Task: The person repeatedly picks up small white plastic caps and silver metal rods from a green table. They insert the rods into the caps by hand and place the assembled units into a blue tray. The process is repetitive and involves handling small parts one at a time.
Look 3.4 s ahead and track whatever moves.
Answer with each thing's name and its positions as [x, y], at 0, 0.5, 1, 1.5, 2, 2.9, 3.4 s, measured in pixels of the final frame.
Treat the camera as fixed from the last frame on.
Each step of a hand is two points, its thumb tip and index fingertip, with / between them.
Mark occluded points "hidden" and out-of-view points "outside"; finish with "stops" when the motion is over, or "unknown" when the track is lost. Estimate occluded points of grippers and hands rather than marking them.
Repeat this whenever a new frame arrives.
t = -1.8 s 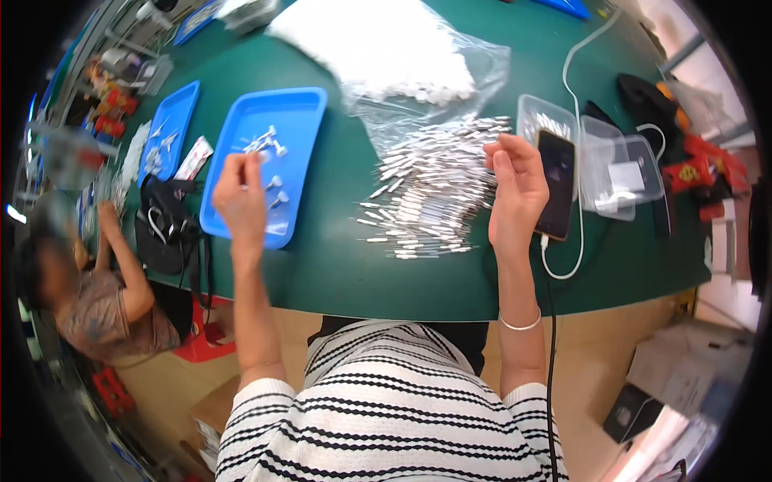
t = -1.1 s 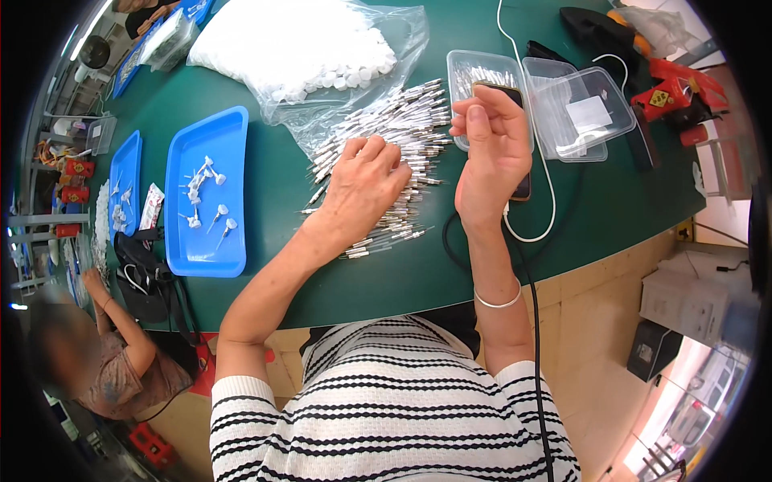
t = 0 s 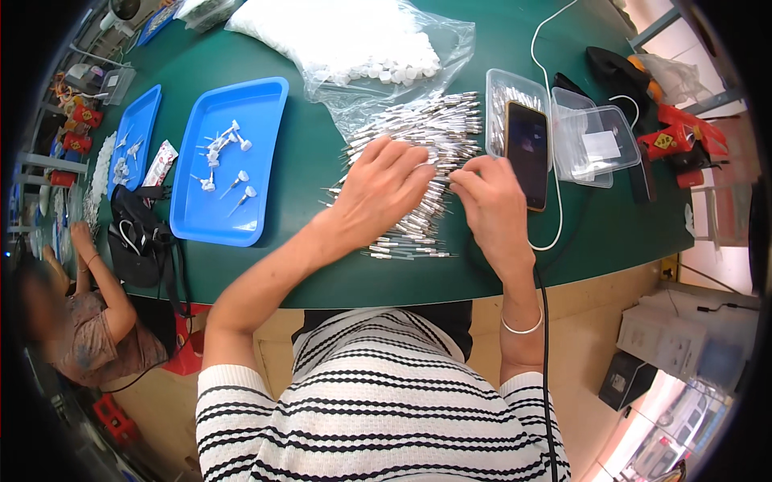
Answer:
small white plastic cap: hidden hidden hidden [380, 73] [400, 150] [395, 152] [393, 148]
thin silver and white rod: [442, 178] [494, 121] [474, 122] [454, 123] [435, 125] [425, 139] [426, 143]
left hand: [421, 194]/[425, 174] [430, 228]/[442, 169] [384, 113]/[387, 93] [385, 82]/[382, 71] [393, 150]/[402, 140] [389, 156]/[394, 138] [387, 154]/[389, 136]
right hand: [461, 185]/[463, 177] [476, 128]/[484, 121] [437, 196]/[435, 186] [441, 212]/[442, 202] [430, 129]/[422, 117] [427, 140]/[422, 134] [420, 149]/[416, 138]

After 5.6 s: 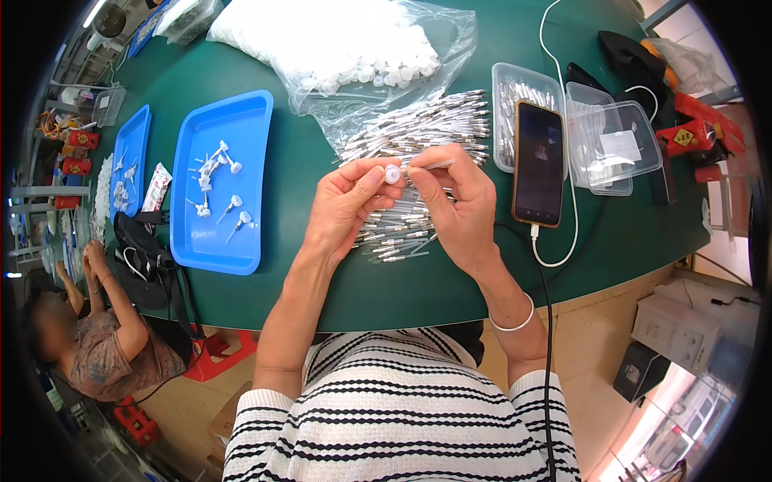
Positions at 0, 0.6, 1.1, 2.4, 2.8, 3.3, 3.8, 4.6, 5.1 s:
thin silver and white rod: [428, 166] [418, 170] [419, 172] [415, 170] [418, 170] [414, 171] [414, 173] stops
right hand: [414, 173]/[418, 167] [412, 174]/[417, 169] [412, 174]/[417, 169] [412, 174]/[418, 171] [408, 176]/[414, 173] stops

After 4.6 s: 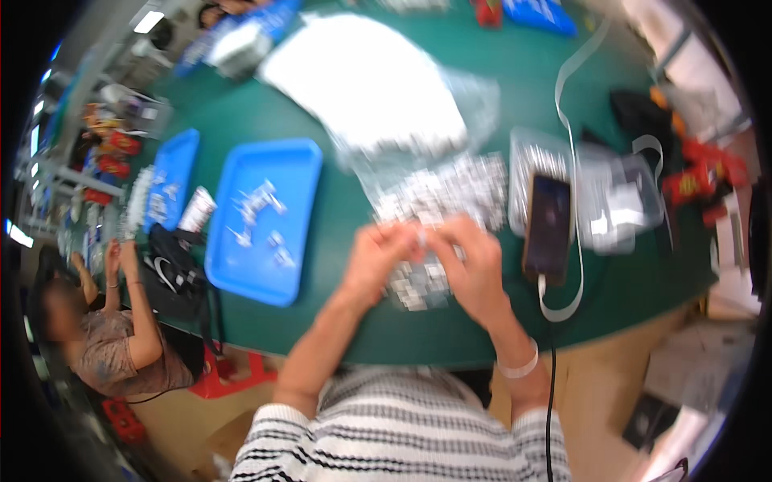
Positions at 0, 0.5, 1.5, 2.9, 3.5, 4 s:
small white plastic cap: [422, 239] [427, 233] [407, 233] [424, 246] [424, 250] [418, 258]
thin silver and white rod: [439, 233] [439, 234] [422, 237] [402, 249] [398, 244] [393, 246]
left hand: [413, 235]/[423, 232] [416, 233]/[423, 223] [400, 232]/[402, 220] [419, 257]/[419, 236] [409, 250]/[417, 245] [411, 255]/[415, 251]
right hand: [435, 240]/[435, 236] [436, 240]/[436, 233] [424, 241]/[428, 237] [431, 249]/[422, 253] [426, 252]/[417, 246] [424, 261]/[415, 253]

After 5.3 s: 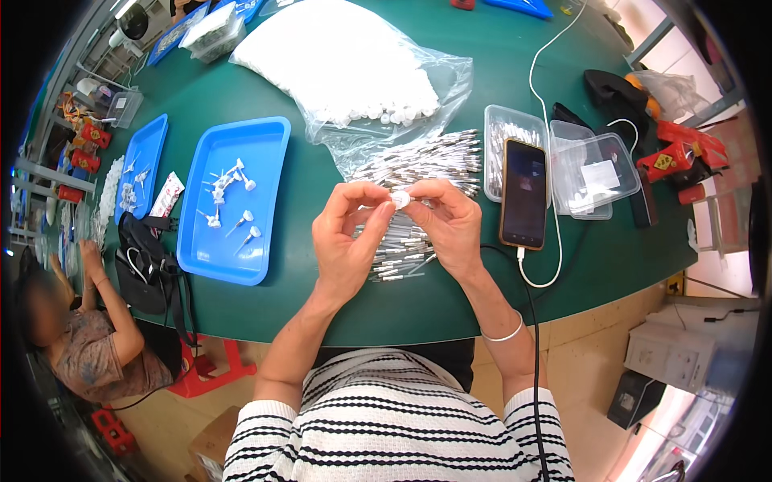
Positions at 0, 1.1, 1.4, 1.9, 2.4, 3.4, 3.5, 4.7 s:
small white plastic cap: [399, 199] [395, 207] [395, 209] [395, 206] [406, 205] [236, 209] stops
thin silver and white rod: [375, 206] [379, 215] hidden hidden hidden [231, 224] stops
left hand: [387, 206]/[383, 194] [374, 196]/[381, 193] [377, 200]/[384, 197] [381, 203]/[385, 188] [383, 203]/[390, 194] [441, 269]/[451, 259] [442, 268]/[447, 260] [416, 235]/[424, 231]
right hand: [407, 209]/[408, 194] [401, 215]/[402, 205] [401, 215]/[402, 206] [401, 212]/[404, 203] [406, 216]/[404, 201] [471, 168]/[466, 151] [472, 168]/[468, 151] [549, 286]/[559, 274]

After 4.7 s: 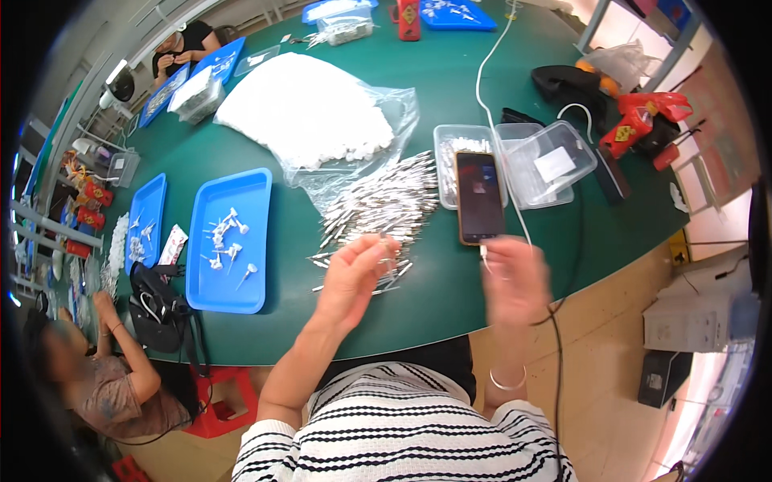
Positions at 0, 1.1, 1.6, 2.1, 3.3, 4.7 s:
small white plastic cap: hidden hidden [406, 303] hidden [371, 229] [371, 224]
thin silver and white rod: [388, 259] [405, 218] [326, 163] [319, 210] [413, 201] [401, 211]
left hand: [378, 248]/[385, 244] [368, 148]/[362, 144] [406, 314]/[415, 298] [470, 341]/[458, 296] [374, 229]/[384, 225] [360, 225]/[369, 212]
right hand: [506, 271]/[509, 257] [395, 224]/[387, 218] [311, 181]/[312, 174] [312, 222]/[311, 213] [406, 205]/[396, 203] [395, 214]/[393, 206]

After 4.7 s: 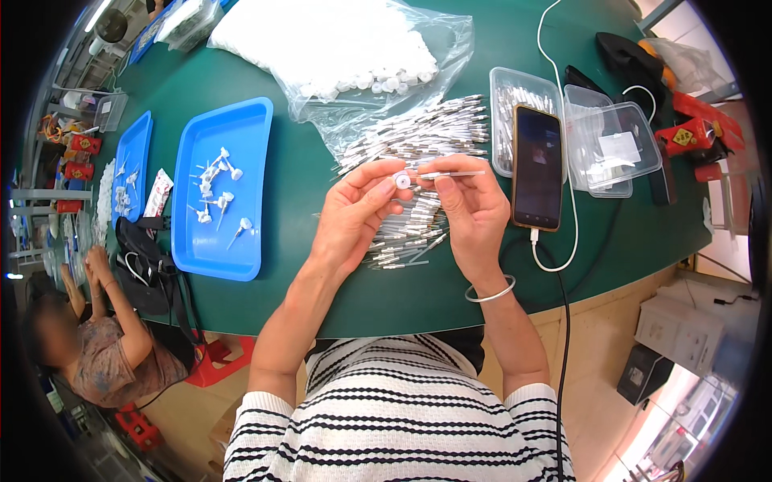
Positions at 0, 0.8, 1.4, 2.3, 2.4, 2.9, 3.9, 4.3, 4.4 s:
thin silver and white rod: [449, 175] [442, 183] [437, 185] [437, 183] [437, 184] [435, 184] stops
right hand: [441, 178]/[439, 165] [428, 186]/[432, 175] [425, 188]/[430, 179] stops

